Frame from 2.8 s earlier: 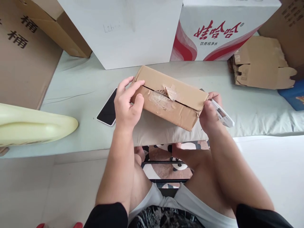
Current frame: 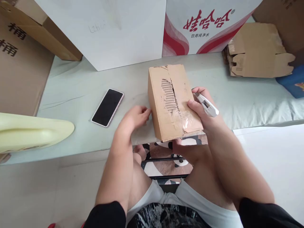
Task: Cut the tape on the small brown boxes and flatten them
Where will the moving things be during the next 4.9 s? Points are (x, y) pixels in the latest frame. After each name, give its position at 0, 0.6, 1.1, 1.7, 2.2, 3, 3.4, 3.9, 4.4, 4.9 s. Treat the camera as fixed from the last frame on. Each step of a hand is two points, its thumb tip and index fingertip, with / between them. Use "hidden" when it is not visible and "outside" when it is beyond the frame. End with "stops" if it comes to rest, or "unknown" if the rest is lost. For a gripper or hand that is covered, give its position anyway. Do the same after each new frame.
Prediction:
white utility knife: (206, 104) (268, 122) (241, 153) (230, 147) (234, 141) (232, 141) (233, 139) (231, 138) (230, 136) (229, 133)
left hand: (153, 108)/(150, 116) (162, 116)/(168, 105) (163, 117)/(171, 114) (165, 117)/(171, 115) (165, 118)/(172, 115) (166, 118)/(172, 116) stops
right hand: (185, 101)/(192, 94) (264, 87)/(243, 102) (189, 120)/(188, 121) (187, 123)/(188, 124) (184, 121)/(185, 122) (187, 125)/(188, 126) (188, 128)/(189, 129) (189, 131)/(192, 133) stops

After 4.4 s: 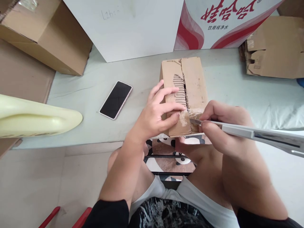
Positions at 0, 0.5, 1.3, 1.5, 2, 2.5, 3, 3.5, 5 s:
small brown box with torn patch: (184, 96) (184, 97) (183, 96) (185, 96) (188, 93) (185, 94) (187, 92) (187, 93) (188, 84)
white utility knife: (254, 134) (254, 130) (258, 121) (258, 121) (264, 123) (266, 123) (258, 126) (259, 122) (218, 130)
left hand: (178, 113)/(182, 111) (178, 114)/(183, 111) (177, 112)/(182, 109) (183, 117)/(187, 109) (199, 136)/(194, 99) (195, 132)/(188, 99) (195, 131)/(190, 100) (195, 133)/(189, 99) (183, 114)/(173, 86)
right hand: (202, 126)/(206, 129) (203, 125)/(207, 128) (200, 121)/(204, 125) (204, 121)/(210, 125) (208, 119)/(216, 123) (214, 119)/(217, 125) (208, 120)/(212, 122) (208, 119)/(212, 126) (191, 116)/(199, 121)

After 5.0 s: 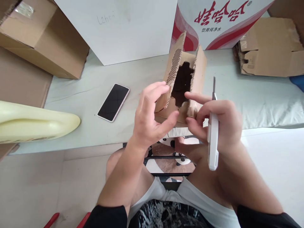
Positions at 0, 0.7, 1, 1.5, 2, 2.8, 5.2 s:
small brown box with torn patch: (183, 85) (185, 126) (170, 129) (177, 132) (176, 133) (162, 112) (156, 82)
white utility knife: (213, 130) (277, 115) (251, 124) (247, 108) (244, 108) (245, 101) (208, 114)
left hand: (178, 114)/(168, 88) (146, 94)/(146, 96) (144, 96)/(141, 98) (147, 90)/(159, 90) (149, 95)/(155, 85) (118, 86)/(135, 86) (143, 96)/(131, 89)
right hand: (186, 117)/(195, 122) (254, 93)/(244, 92) (219, 116)/(206, 109) (223, 96)/(224, 91) (220, 94)/(223, 93) (231, 82)/(230, 87) (198, 97)/(197, 91)

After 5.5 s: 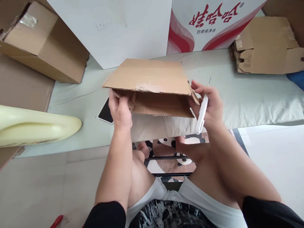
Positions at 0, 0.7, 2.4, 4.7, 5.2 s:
small brown box with torn patch: (152, 87) (139, 81) (267, 37) stops
small brown box with clear tape: (29, 27) (29, 27) (29, 27) (161, 106) (165, 94)
white utility knife: (203, 111) (190, 111) (298, 51) (261, 145) (241, 114)
left hand: (125, 91)/(123, 89) (114, 90)/(110, 80) (136, 94)/(141, 98) (123, 81)/(129, 90) (119, 85)/(115, 78)
right hand: (187, 101)/(191, 94) (177, 106)/(184, 97) (254, 62)/(265, 63) (252, 159)/(211, 136) (240, 106)/(205, 110)

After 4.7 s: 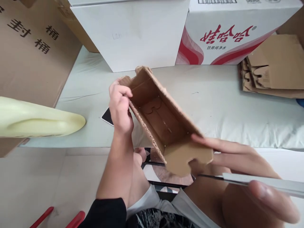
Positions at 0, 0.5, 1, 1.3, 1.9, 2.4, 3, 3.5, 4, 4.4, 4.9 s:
small brown box with clear tape: (164, 120) (169, 109) (164, 116) (163, 118) (152, 103) (195, 108) (187, 123) (194, 133) (192, 133) (190, 132) (189, 132)
white utility knife: (259, 182) (242, 144) (230, 146) (235, 146) (228, 128) (271, 174) (256, 170) (258, 160) (241, 151) (233, 150) (229, 151)
left hand: (131, 93)/(136, 99) (127, 97)/(124, 88) (147, 100)/(140, 90) (145, 106)/(145, 93) (115, 94)/(121, 89) (163, 124)/(163, 132) (172, 124)/(179, 108) (182, 137)/(191, 122) (179, 137)/(190, 122) stops
right hand: (249, 193)/(210, 162) (242, 135)/(207, 132) (223, 138)/(191, 143) (219, 142)/(197, 157) (230, 113)/(203, 128) (303, 188)/(225, 159) (220, 163)/(185, 147) (212, 130)/(215, 127) (201, 129)/(208, 124) (199, 129)/(205, 125) (198, 129)/(204, 128)

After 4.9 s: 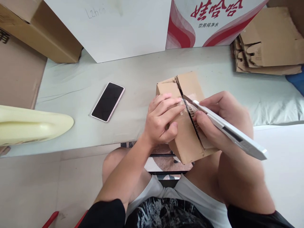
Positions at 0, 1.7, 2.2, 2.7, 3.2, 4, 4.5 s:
small brown box with clear tape: (186, 117) (189, 118) (178, 106) (167, 95) (167, 96) (181, 83) (180, 95)
white utility knife: (229, 130) (255, 136) (245, 102) (223, 112) (216, 113) (237, 106) (252, 109)
right hand: (196, 113)/(202, 110) (213, 125)/(221, 124) (229, 85)/(228, 83) (199, 107)/(208, 98) (192, 114)/(204, 103) (223, 95)/(237, 96) (228, 94)/(239, 95)

